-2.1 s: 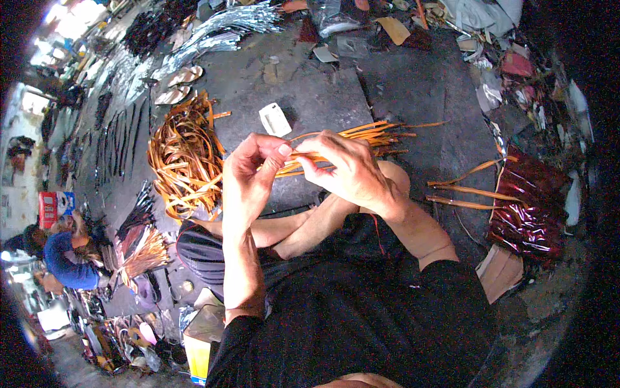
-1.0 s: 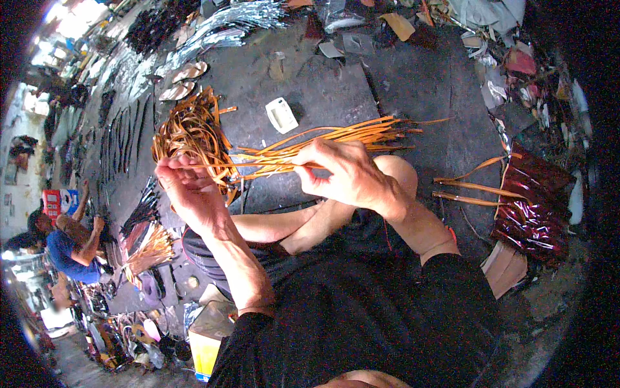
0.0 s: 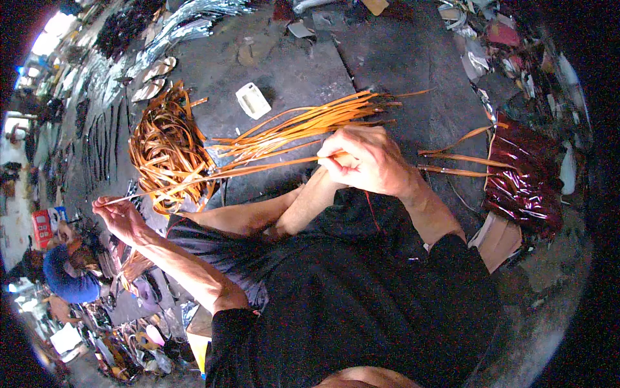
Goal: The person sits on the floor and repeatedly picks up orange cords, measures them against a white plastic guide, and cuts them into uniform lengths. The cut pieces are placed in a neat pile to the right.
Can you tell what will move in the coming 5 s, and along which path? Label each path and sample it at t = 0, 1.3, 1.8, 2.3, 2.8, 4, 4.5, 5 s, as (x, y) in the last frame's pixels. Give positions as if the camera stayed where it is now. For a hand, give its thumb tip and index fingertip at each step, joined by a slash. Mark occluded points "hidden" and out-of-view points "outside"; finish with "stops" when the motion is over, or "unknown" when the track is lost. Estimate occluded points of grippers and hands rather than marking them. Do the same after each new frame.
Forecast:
orange strap with buckle: (247, 170) (312, 135) (274, 138) (277, 137) (258, 141) (262, 139) (229, 131) (307, 113)
left hand: (96, 212)/(97, 205) (251, 139)/(260, 127) (256, 141)/(255, 132) (271, 140)/(274, 137) (228, 137)/(237, 139) (186, 147)/(197, 140) (206, 133)/(220, 130) (215, 146)/(231, 138)
right hand: (330, 162)/(330, 152) (369, 140)/(364, 128) (285, 152)/(283, 135) (293, 141)/(295, 137) (291, 147)/(293, 141) (318, 135)/(320, 129) (262, 131)/(267, 126) (364, 102)/(364, 90)

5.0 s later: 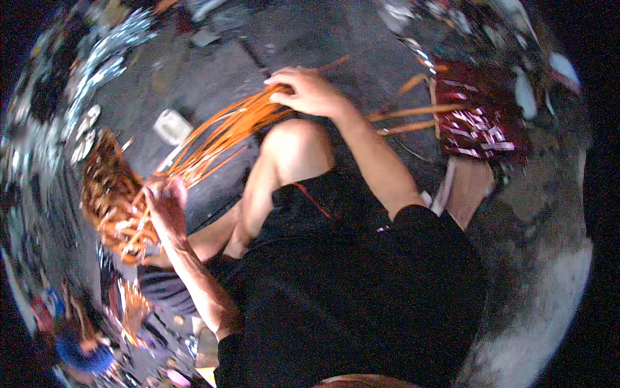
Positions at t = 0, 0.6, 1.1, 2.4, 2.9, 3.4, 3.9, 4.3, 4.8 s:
orange strap with buckle: (402, 90) (393, 97) (396, 95) (106, 208) (78, 230) (75, 249) (100, 247) (125, 234) (160, 214)
left hand: (147, 190)/(161, 176) (194, 190)/(198, 180) (206, 190)/(210, 181) (144, 183)/(140, 168) (121, 188)/(125, 177) (87, 236)/(88, 221) (70, 282)/(67, 273) (70, 285)/(69, 279) (75, 275)/(78, 267)
right hand: (274, 94)/(272, 82) (385, 103)/(381, 100) (390, 98)/(389, 95) (166, 177)/(159, 162) (144, 186)/(139, 173) (168, 187)/(161, 179) (200, 188)/(193, 184) (222, 181)/(213, 175) (261, 172)/(249, 165)

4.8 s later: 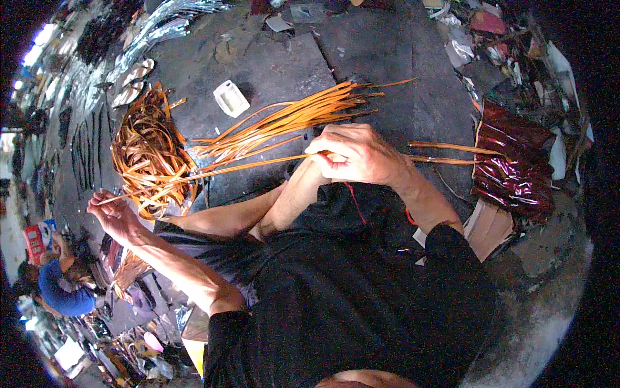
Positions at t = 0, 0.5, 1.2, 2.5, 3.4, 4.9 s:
orange strap with buckle: (237, 168) (226, 136) hidden hidden hidden hidden
orange strap with buckle: (455, 147) (455, 147) (456, 145) (264, 121) (214, 149) (235, 121)
left hand: (89, 212)/(95, 205) (107, 191)/(111, 182) (187, 165)/(188, 155) (242, 128)/(247, 115) (131, 181)/(137, 172) (117, 189)/(120, 180)
right hand: (322, 161)/(315, 151) (348, 108)/(342, 102) (423, 143)/(422, 138) (258, 129)/(255, 116) (270, 145)/(270, 136) (348, 94)/(346, 88)

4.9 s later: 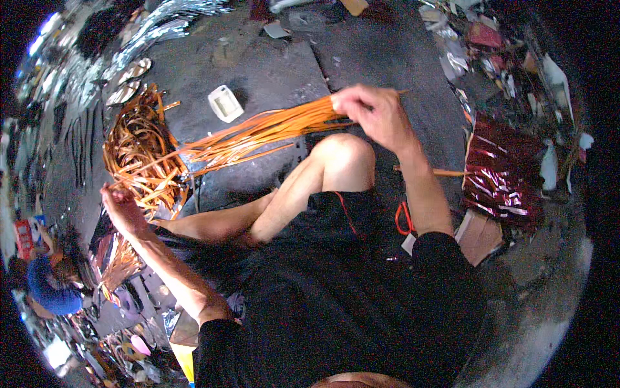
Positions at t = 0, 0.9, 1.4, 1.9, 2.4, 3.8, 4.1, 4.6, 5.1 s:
orange strap with buckle: (441, 172) (395, 122) (238, 135) (219, 142) (213, 150) (199, 217) (167, 253) (182, 234) (189, 228)
left hand: (107, 192)/(110, 182) (218, 156)/(221, 145) (225, 131)/(230, 134) (213, 144)/(216, 135) (155, 165)/(163, 157) (99, 251)/(98, 247) (219, 220)/(210, 201) (258, 193)/(251, 189) (256, 191)/(248, 189)
right hand: (341, 103)/(339, 97) (391, 121)/(391, 116) (253, 142)/(249, 118) (237, 144)/(232, 134) (247, 151)/(249, 141) (256, 202)/(257, 196) (245, 216)/(246, 206) (273, 179)/(269, 171) (299, 167)/(296, 158)

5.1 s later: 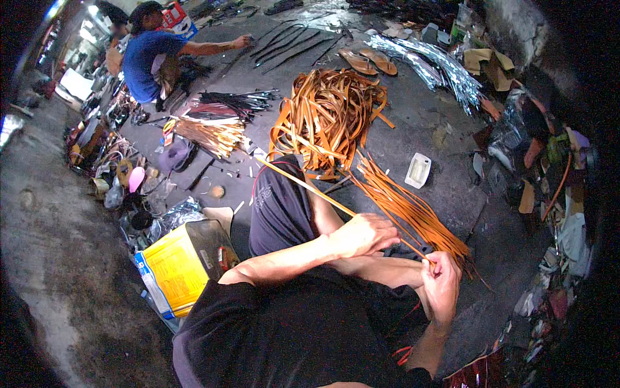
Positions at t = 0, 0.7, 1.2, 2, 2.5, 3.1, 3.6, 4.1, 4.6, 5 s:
orange strap with buckle: (347, 210) (429, 225) (442, 235) hidden hidden hidden hidden hidden hidden hidden
bundle of straight orange straps: (409, 209) (409, 209) (409, 209) (415, 222) (405, 223) (411, 210) (429, 90) stops
flat orange strip: hidden hidden hidden hidden hidden hidden hidden (341, 101) (356, 115) (408, 202)
left hand: (395, 246)/(391, 238) (373, 198)/(374, 194) (361, 175)/(363, 170) (377, 219)/(404, 184) (380, 210)/(389, 199) (390, 186)/(399, 173) (365, 97)/(360, 87) (348, 101)/(339, 98) (358, 108)/(356, 108) (374, 171)/(369, 173)
right hand: (426, 265)/(431, 259) (482, 263)/(484, 262) (501, 283)/(501, 282) (455, 213)/(459, 206) (412, 238)/(423, 204) (445, 232)/(450, 220) (452, 155)/(462, 141) (404, 186)/(432, 160) (392, 142)/(409, 123) (439, 229)/(435, 229)

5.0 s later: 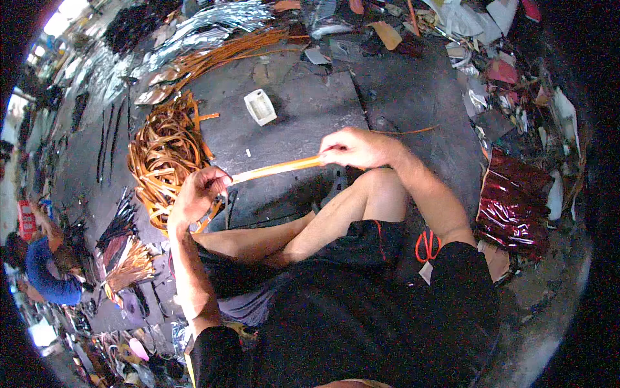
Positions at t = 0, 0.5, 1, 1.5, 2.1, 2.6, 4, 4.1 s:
flat orange strip: (276, 169) (307, 119) (304, 122) (301, 126) (308, 120) (303, 125) (310, 116) (310, 116)
left hand: (226, 181)/(227, 185) (271, 147)/(272, 147) (269, 148)/(267, 146) (269, 152)/(272, 142) (271, 146)/(276, 140) (269, 145)/(275, 134) (263, 151)/(270, 140) (262, 153)/(270, 140)
right hand: (325, 157)/(324, 159) (338, 97)/(343, 98) (340, 98)/(345, 93) (275, 122)/(278, 100) (256, 128)/(261, 104) (317, 98)/(316, 90) (257, 131)/(261, 101) (255, 130)/(260, 101)

